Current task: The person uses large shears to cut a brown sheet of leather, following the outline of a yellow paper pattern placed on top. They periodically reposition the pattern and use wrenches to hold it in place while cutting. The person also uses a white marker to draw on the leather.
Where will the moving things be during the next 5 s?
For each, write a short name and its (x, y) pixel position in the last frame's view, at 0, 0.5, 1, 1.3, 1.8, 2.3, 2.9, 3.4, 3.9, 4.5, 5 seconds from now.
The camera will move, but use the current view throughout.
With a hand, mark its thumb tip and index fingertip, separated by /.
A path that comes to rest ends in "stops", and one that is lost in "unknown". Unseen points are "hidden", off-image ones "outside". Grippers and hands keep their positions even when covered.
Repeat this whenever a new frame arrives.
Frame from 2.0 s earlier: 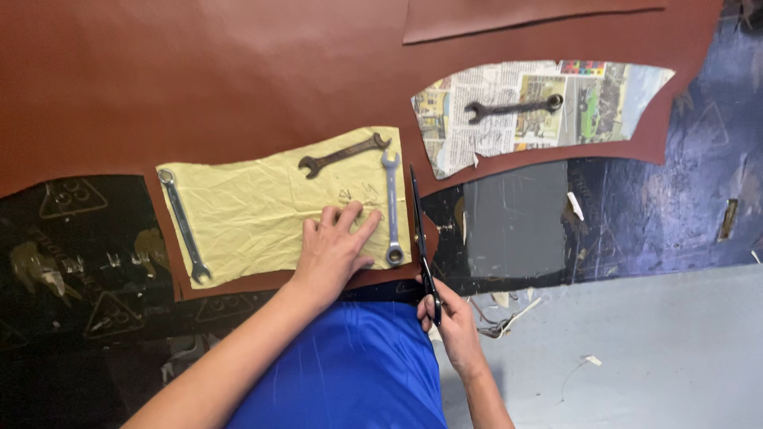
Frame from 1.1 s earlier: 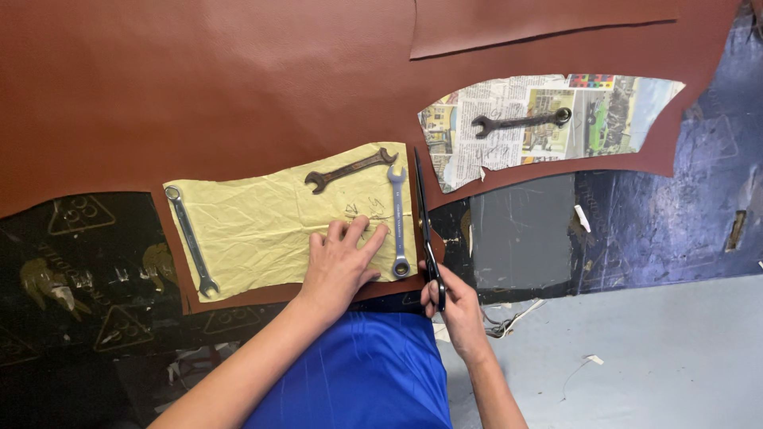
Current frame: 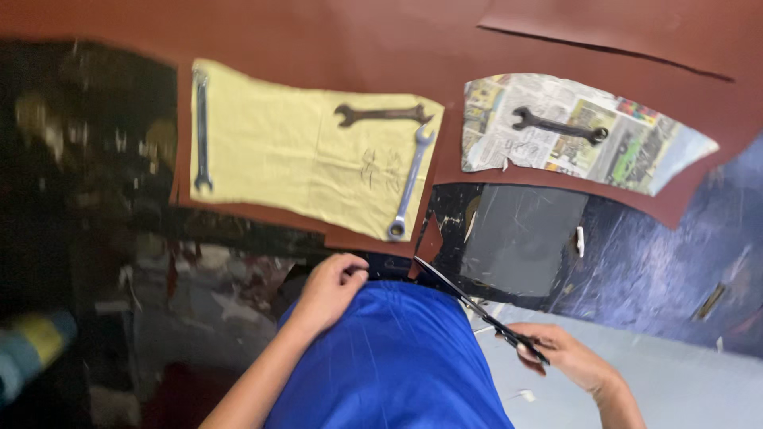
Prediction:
large black shears: (491, 321) (575, 268) (547, 225) (515, 210) (509, 208) (508, 210) (496, 216) (487, 225) (468, 230) (436, 234) (420, 226)
triangular brown leather scrap: (429, 242) (448, 231) hidden hidden hidden hidden hidden hidden hidden hidden hidden
short brown leather strip: hidden hidden hidden hidden (378, 214) (382, 213) (382, 216) (385, 215) (395, 215) (389, 224) (383, 231)
left hand: (365, 272)/(365, 262) (453, 274)/(458, 262) (397, 315)/(396, 312) (403, 286)/(399, 273) (426, 228)/(432, 228) (429, 228)/(436, 230) (431, 231)/(438, 234) (433, 233)/(439, 236) (431, 238)/(437, 241) (413, 254)/(417, 260) (404, 266)/(407, 273)
right hand: (519, 348)/(502, 337) (614, 280)/(591, 274) (591, 225)/(564, 223) (571, 211)/(537, 211) (557, 212)/(529, 208) (556, 216)/(528, 210) (540, 226)/(519, 217) (527, 239)/(506, 228) (515, 250)/(495, 238) (475, 260)/(459, 246) (456, 253)/(443, 242)

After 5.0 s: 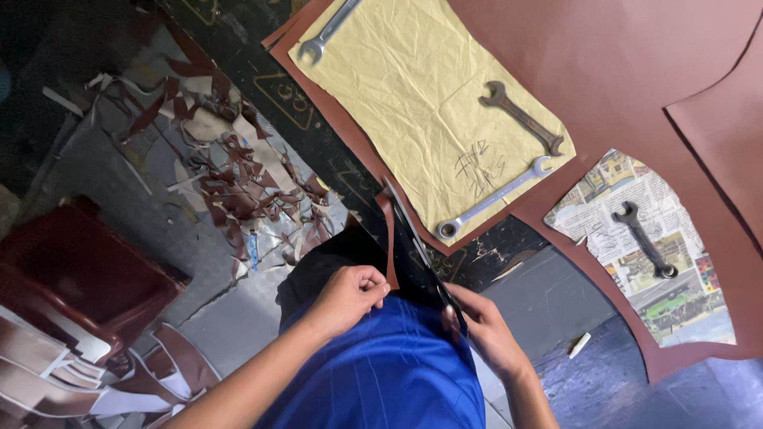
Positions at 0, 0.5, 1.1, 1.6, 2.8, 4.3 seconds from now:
large black shears: (428, 262) (428, 248) (419, 245) (412, 233) (399, 184) (373, 157)
long brown leather strip: hidden hidden (359, 178) (356, 179) (342, 165) (326, 176)
left hand: (388, 288)/(385, 296) (379, 287)/(378, 283) (369, 192)/(372, 198) (364, 196)/(367, 204) (346, 206)/(347, 213) (332, 227)/(330, 233)
right hand: (446, 311)/(435, 290) (447, 298)/(436, 276) (440, 291)/(431, 266) (433, 275)/(424, 254) (428, 220)/(418, 205) (399, 189)/(389, 175)

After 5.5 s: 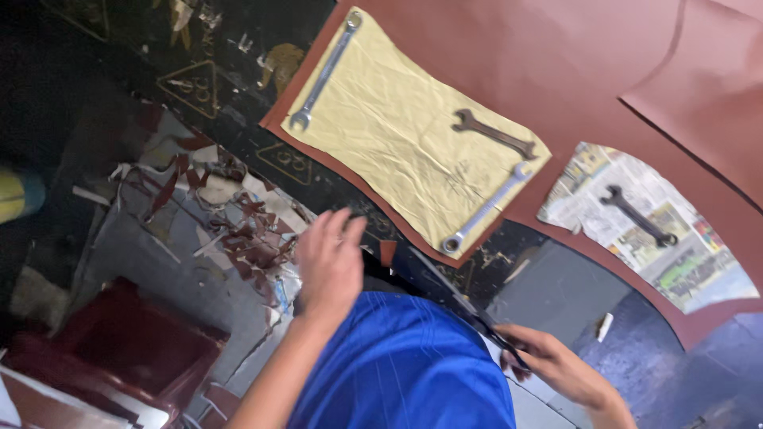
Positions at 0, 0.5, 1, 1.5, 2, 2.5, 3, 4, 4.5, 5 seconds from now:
large black shears: (467, 310) (514, 324) (559, 297) (557, 253) (574, 241) (578, 224) (589, 205) (579, 190) (569, 184) (551, 182)
left hand: (354, 253)/(358, 224) (404, 290)/(410, 256) (432, 245)/(437, 219) (452, 223)/(450, 174) (450, 214)/(451, 165) (447, 211)/(455, 160) (443, 207)/(455, 161) (429, 209)/(454, 166) (427, 213)/(453, 167) (426, 218)/(454, 171)
right hand: (508, 353)/(490, 331) (542, 373)/(527, 354) (594, 342)/(554, 320) (588, 294)/(551, 281) (600, 279)/(579, 267) (611, 263)/(593, 245) (632, 236)/(610, 217) (626, 218)/(602, 200) (618, 213)/(594, 192) (592, 209)/(571, 187)

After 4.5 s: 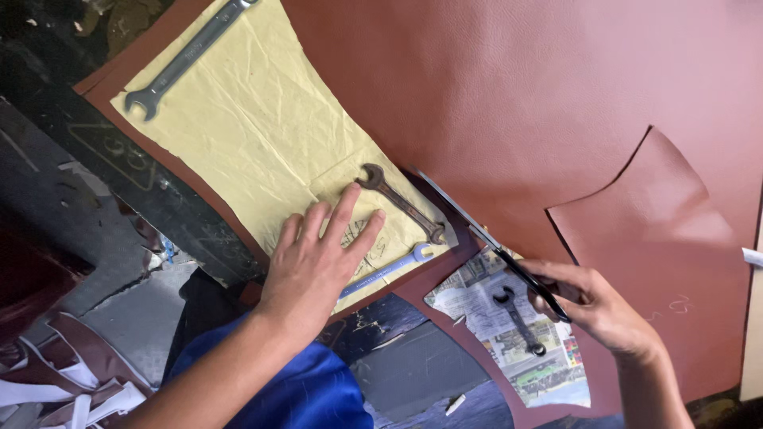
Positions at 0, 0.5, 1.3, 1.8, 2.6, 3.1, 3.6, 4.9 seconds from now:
large black shears: (498, 250) (482, 247) (466, 229) (434, 221) (383, 190) (363, 174) (365, 152) (406, 98)
left hand: (329, 259)/(377, 210) (327, 265)/(378, 215) (321, 268)/(380, 219) (279, 167)/(274, 80) (276, 157)/(254, 47) (277, 166)/(257, 59) (276, 166)/(257, 63) (272, 160)/(259, 60)
right hand: (538, 301)/(520, 266) (517, 296)/(501, 259) (494, 289)/(481, 254) (463, 282)/(451, 246) (394, 249)/(389, 232) (363, 232)/(367, 218) (369, 206)/(372, 195) (441, 149)/(420, 132)

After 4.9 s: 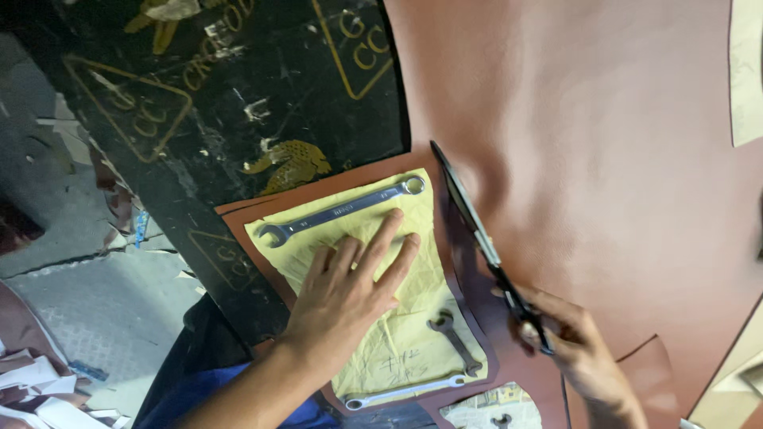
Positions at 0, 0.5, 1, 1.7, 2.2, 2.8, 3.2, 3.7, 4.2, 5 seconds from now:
large black shears: (495, 265) (578, 174) (596, 160) (574, 199) (559, 218) (551, 229) (537, 230) (512, 223) (606, 263) outside
long steel combination wrench: (342, 210) (342, 210) (342, 210) (342, 210) (342, 210) (342, 210) (342, 210) (342, 210) (342, 210) (393, 211)
thin brown leather strip: hidden hidden hidden hidden (323, 224) (323, 224) (323, 224) (322, 213) (335, 193) (335, 193)
left hand: (392, 306)/(411, 239) (368, 303)/(411, 245) (333, 311)/(400, 261) (347, 329)/(401, 280) (346, 339)/(400, 290) (349, 344)/(405, 301) (354, 346)/(402, 303) (351, 346)/(398, 301) (355, 358)/(397, 324) (383, 256)/(393, 235)
right hand: (521, 328)/(499, 293) (622, 270)/(596, 251) (565, 221)/(553, 209) (545, 206)/(540, 196) (541, 216)/(540, 205) (538, 218)/(543, 207) (533, 223)/(540, 212) (533, 238)/(544, 226) (617, 381)/(576, 336) outside

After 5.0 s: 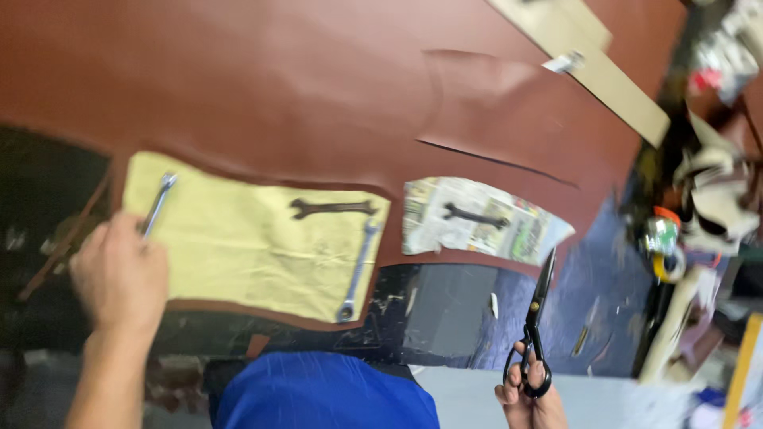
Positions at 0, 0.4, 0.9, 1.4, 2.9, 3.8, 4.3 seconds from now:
large black shears: (533, 324) (580, 323) (605, 304) (582, 300) stops
long steel combination wrench: (155, 212) (388, 240) (550, 239) (537, 239) stops
rusty open-ended wrench: (334, 207) (334, 207) (334, 207) (334, 207) (335, 202) (474, 252) (466, 250)
bright silver ratchet wrench: (359, 272) (359, 272) (359, 272) (359, 272) (346, 257) (512, 278) (534, 266)
left hand: (152, 243)/(144, 225) (375, 256)/(381, 238) (536, 243)/(550, 235) (517, 275)/(536, 261) (302, 203)/(307, 196) (441, 239)/(443, 237) (371, 247)/(373, 230)
right hand: (542, 366)/(519, 348) (563, 353)/(559, 339) (584, 335)/(597, 324) (568, 326)/(583, 316) (327, 281)/(344, 280) (513, 287)/(510, 278) (515, 268)/(514, 259)

